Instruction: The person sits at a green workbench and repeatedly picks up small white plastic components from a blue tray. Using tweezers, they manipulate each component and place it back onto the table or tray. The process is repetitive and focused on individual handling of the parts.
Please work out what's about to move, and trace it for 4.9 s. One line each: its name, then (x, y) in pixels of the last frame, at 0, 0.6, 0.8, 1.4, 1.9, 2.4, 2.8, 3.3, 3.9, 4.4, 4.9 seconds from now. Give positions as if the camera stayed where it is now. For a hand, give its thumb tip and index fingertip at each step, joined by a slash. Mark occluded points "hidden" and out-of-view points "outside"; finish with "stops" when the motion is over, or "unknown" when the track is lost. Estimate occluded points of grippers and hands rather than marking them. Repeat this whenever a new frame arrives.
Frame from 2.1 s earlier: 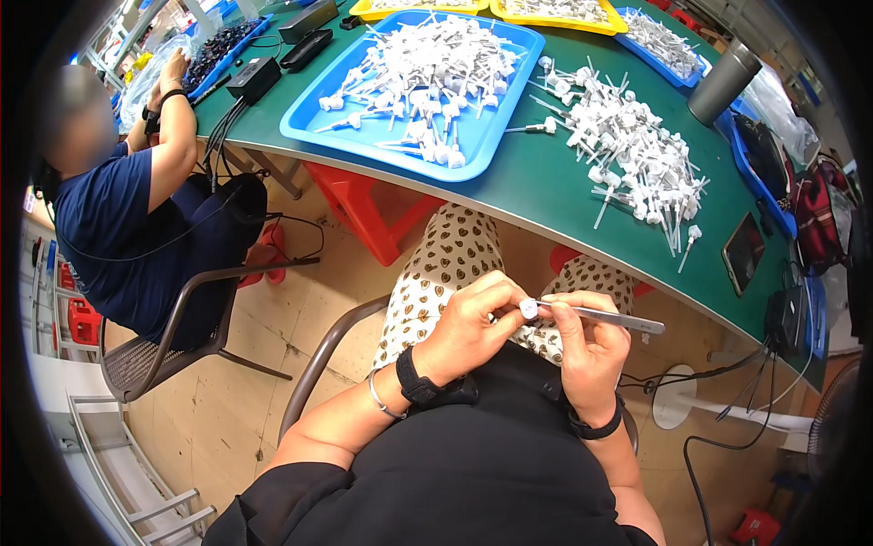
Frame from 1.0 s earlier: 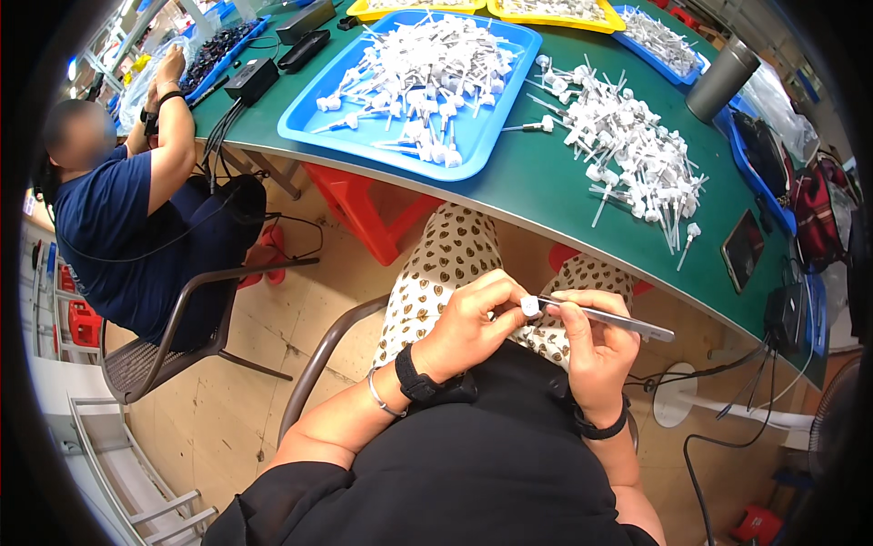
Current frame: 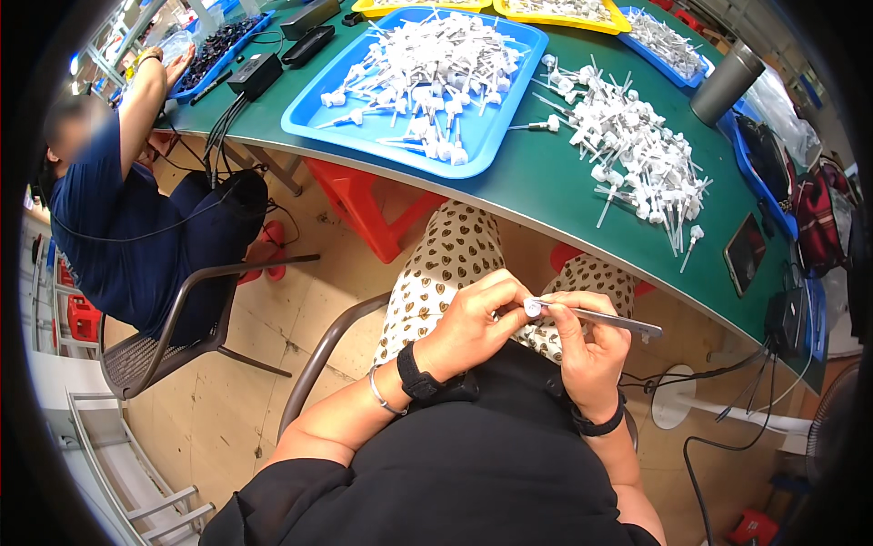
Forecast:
metal tweezers: (600, 317) (601, 313) (599, 314) (597, 319) (592, 322) (589, 320) (597, 320) (598, 315) (620, 314) (636, 305) (643, 301)
left hand: (529, 314)/(530, 306) (529, 314)/(531, 308) (529, 315)/(531, 309) (528, 312)/(527, 307) (527, 312)/(528, 306) (525, 318)/(524, 314) (525, 313)/(526, 307) (523, 308)/(526, 303) (417, 78)/(417, 40) (544, 134)/(541, 134) (553, 264)/(561, 251)
right hand: (556, 308)/(557, 303) (555, 306)/(556, 302) (551, 306)/(553, 302) (549, 308)/(553, 301) (547, 312)/(551, 305) (544, 311)/(545, 308) (550, 310)/(554, 299) (556, 309)/(558, 297) (582, 303)/(587, 287) (610, 295)/(612, 282) (626, 293)/(623, 277)

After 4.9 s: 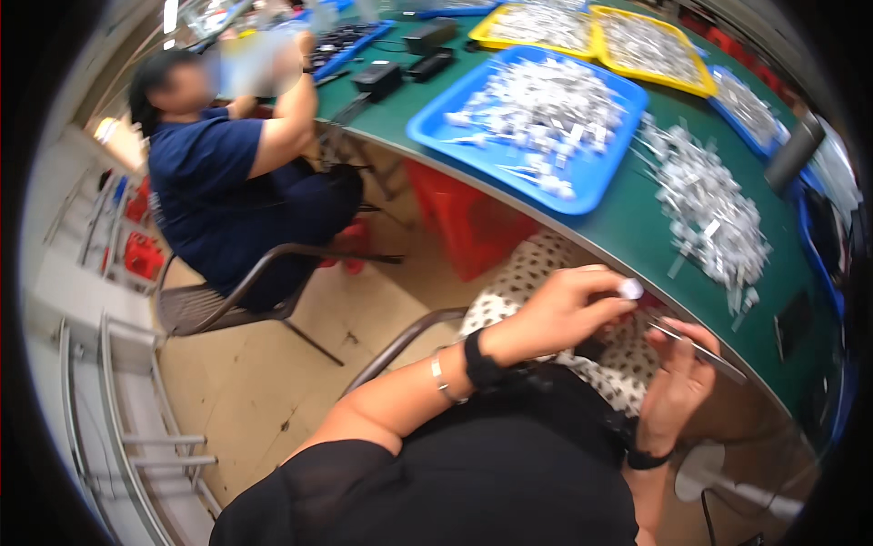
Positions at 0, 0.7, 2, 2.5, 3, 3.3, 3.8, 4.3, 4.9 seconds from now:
metal tweezers: (697, 349) (667, 363) (666, 357) (663, 352) (665, 357) (664, 354) (663, 355) (663, 352) (657, 358)
white plastic pump component: (630, 289) (602, 335) (603, 340) stops
left hand: (629, 303)/(637, 294) (597, 341)/(605, 337) (596, 348)/(607, 338) stops
right hand: (684, 339)/(685, 325) (629, 348)/(637, 338) (632, 342)/(634, 336) (628, 340)/(628, 339) (629, 342)/(633, 335) (629, 340)/(630, 334) (626, 340)/(630, 334) (628, 339)/(630, 333) (621, 342)/(624, 336)

